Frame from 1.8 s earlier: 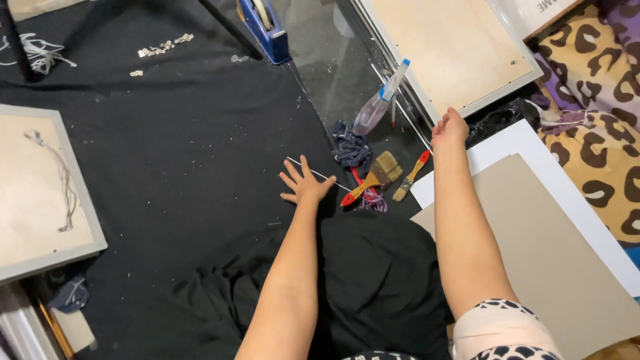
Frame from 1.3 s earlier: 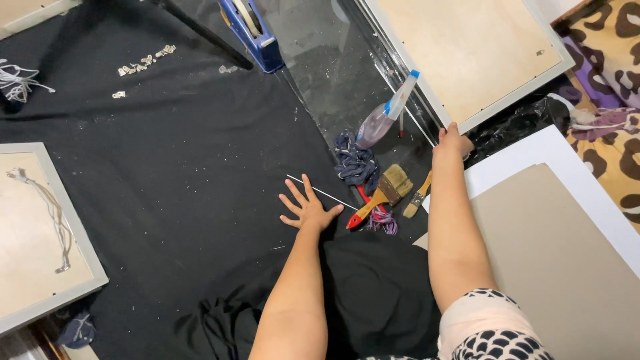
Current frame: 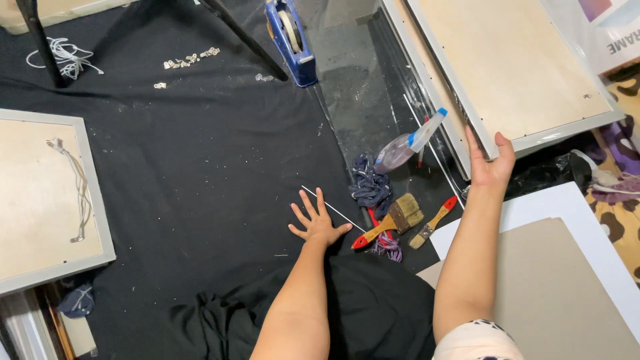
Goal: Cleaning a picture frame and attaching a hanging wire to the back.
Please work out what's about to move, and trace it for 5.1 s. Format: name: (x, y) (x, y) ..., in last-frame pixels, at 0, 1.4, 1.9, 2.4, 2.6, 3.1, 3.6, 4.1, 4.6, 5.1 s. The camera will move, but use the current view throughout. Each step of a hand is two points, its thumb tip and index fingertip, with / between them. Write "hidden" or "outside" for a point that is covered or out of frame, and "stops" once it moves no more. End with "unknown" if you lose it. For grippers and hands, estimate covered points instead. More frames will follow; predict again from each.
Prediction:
gray picture frame with plywood back: (512, 58) (525, 72) (479, 112) (212, 188) (192, 202) (193, 192) (199, 184) (204, 193) (209, 189) (203, 198)
left hand: (351, 228)/(318, 189) (488, 78)/(470, 68) (409, 162)/(402, 165) (222, 271)/(236, 261) (217, 260)/(226, 253) (228, 249)/(233, 242) (223, 243)/(237, 240) (224, 246)/(239, 244) (231, 245)/(246, 244) (247, 247)/(262, 254)
right hand: (497, 133)/(495, 129) (519, 165)/(514, 144) (562, 245)/(569, 219) (370, 231)/(357, 208) (317, 241)/(305, 213) (318, 225)/(309, 195) (321, 217)/(315, 190) (309, 218)/(330, 196) (314, 210)/(336, 195) (367, 191)/(365, 177)

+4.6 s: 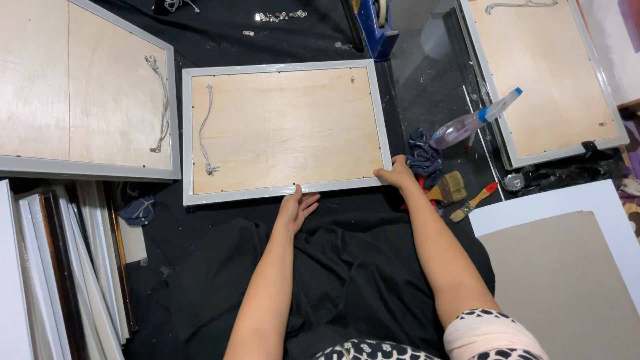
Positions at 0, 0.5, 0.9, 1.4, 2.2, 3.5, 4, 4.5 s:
dark blue cleaning rag: (422, 156) (419, 147) (391, 168) (339, 181) (329, 183) (188, 176) (179, 119) (199, 75)
left hand: (299, 183)/(307, 189) (319, 184)/(322, 200) (227, 169)/(229, 164) (205, 185)/(199, 191) (186, 195)/(195, 199) (169, 194)/(186, 198) (196, 167)/(204, 171) (215, 163)/(203, 165)
right hand: (373, 170)/(392, 162) (422, 163)/(422, 150) (402, 170)/(401, 162) (340, 193)/(340, 185) (335, 197)/(333, 185) (198, 179)/(190, 173) (196, 122)/(185, 115) (221, 82)/(202, 74)

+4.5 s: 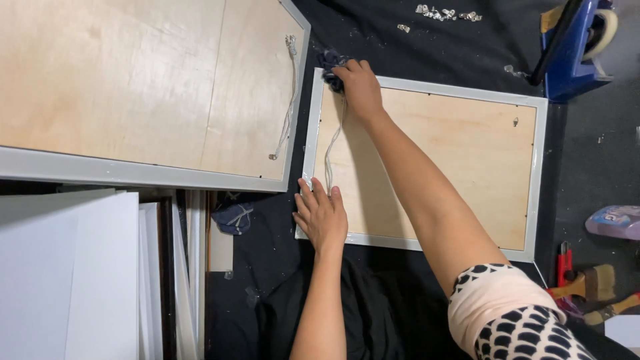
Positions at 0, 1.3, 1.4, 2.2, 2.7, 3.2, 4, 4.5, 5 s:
gray picture frame with plywood back: (425, 163) (414, 165) (414, 167) (409, 159) (417, 163) (420, 169) stops
dark blue cleaning rag: (334, 70) (530, 128) (529, 144) (516, 224) (508, 245) (493, 259) (527, 248) (423, 239) (508, 240)
left hand: (334, 189)/(313, 181) (332, 187)/(311, 180) (330, 188)/(311, 181) (325, 200)/(301, 194) (335, 215)/(319, 208) (473, 258)/(481, 242) (516, 258)/(526, 252) (411, 258)/(422, 238) (524, 255)/(529, 251)
right hand: (352, 82)/(334, 68) (534, 142)/(532, 125) (533, 160)/(531, 142) (519, 240)/(515, 223) (487, 245)/(490, 237) (510, 244)/(528, 221) (576, 232)/(572, 223) (551, 231)/(546, 223) (544, 231)/(537, 222)

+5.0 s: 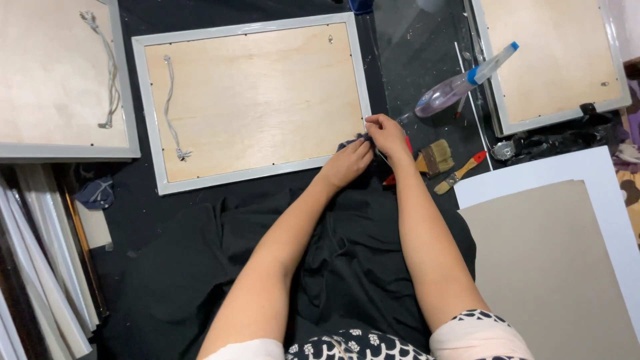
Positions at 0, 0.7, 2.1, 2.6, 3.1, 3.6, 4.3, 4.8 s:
gray picture frame with plywood back: (252, 102) (249, 99) (271, 103) (267, 104) (260, 103) stops
dark blue cleaning rag: (355, 146) (232, 169) (154, 74) (145, 42) (234, 27) (319, 17) (348, 67) (360, 133)
left hand: (371, 155)/(374, 150) (230, 184)/(238, 179) (149, 77)/(148, 76) (145, 40)/(148, 44) (244, 22)/(246, 27) (333, 15)/(333, 18) (366, 77)/(367, 78) (375, 150)/(378, 144)
right hand: (368, 126)/(365, 121) (366, 132)/(362, 128) (377, 138)/(388, 134) (377, 139)/(387, 135) (371, 137)/(380, 134) (367, 135)/(376, 131) (368, 135)/(378, 132) (444, 119)/(440, 114)

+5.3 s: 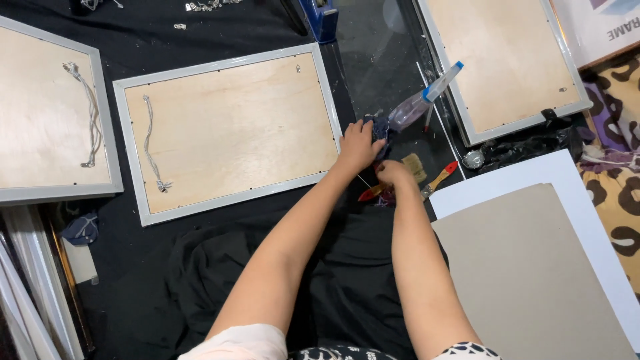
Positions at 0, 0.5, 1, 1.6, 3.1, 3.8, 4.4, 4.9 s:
gray picture frame with plywood back: (229, 132) (229, 132) (232, 129) (234, 151) (222, 131) (218, 132) (220, 132) (216, 128)
wide paintbrush with red-tipped handle: (400, 175) (413, 153) (341, 163) (170, 203) (130, 181) (248, 132) (251, 115) (107, 143)
left hand: (384, 139)/(371, 122) (197, 176)/(185, 167) (138, 200)/(140, 206) (104, 209)/(140, 209) (107, 202)/(135, 205) (102, 200)/(133, 205) (119, 182)/(135, 185) (107, 184)/(128, 186)
right hand: (380, 175)/(378, 174) (399, 158)/(405, 157) (342, 148)/(348, 150) (166, 199)/(176, 200) (124, 183)/(139, 180) (251, 115)/(256, 118) (248, 112)/(256, 114) (107, 127)/(120, 133)

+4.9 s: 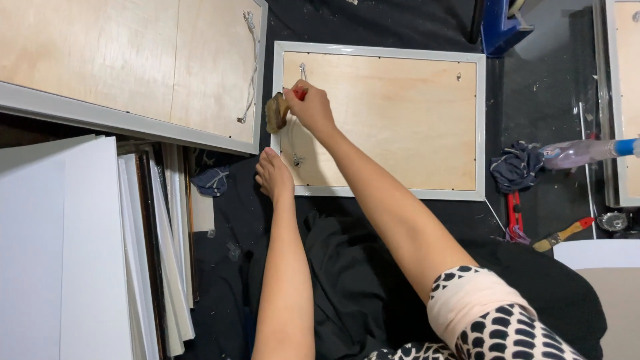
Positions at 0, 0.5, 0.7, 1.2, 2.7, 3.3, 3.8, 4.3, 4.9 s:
wide paintbrush with red-tipped handle: (282, 108) (474, 103) (507, 94) (310, 71) (340, 33) (397, 44) (498, 50) (489, 137) (472, 152)
left hand: (263, 147)/(267, 152) (283, 139)/(269, 141) (307, 137)/(285, 132) (319, 146)/(297, 125) (309, 140)/(281, 126) (306, 139)/(279, 126) (304, 140)/(278, 126) (306, 145)/(281, 130) (305, 144)/(284, 133)
right hand: (285, 92)/(292, 100) (487, 86)/(493, 93) (518, 76)/(523, 81) (307, 75)/(314, 74) (338, 30)/(344, 34) (412, 24)/(417, 29) (495, 55)/(506, 47) (492, 154)/(494, 140) (480, 151)/(478, 140)

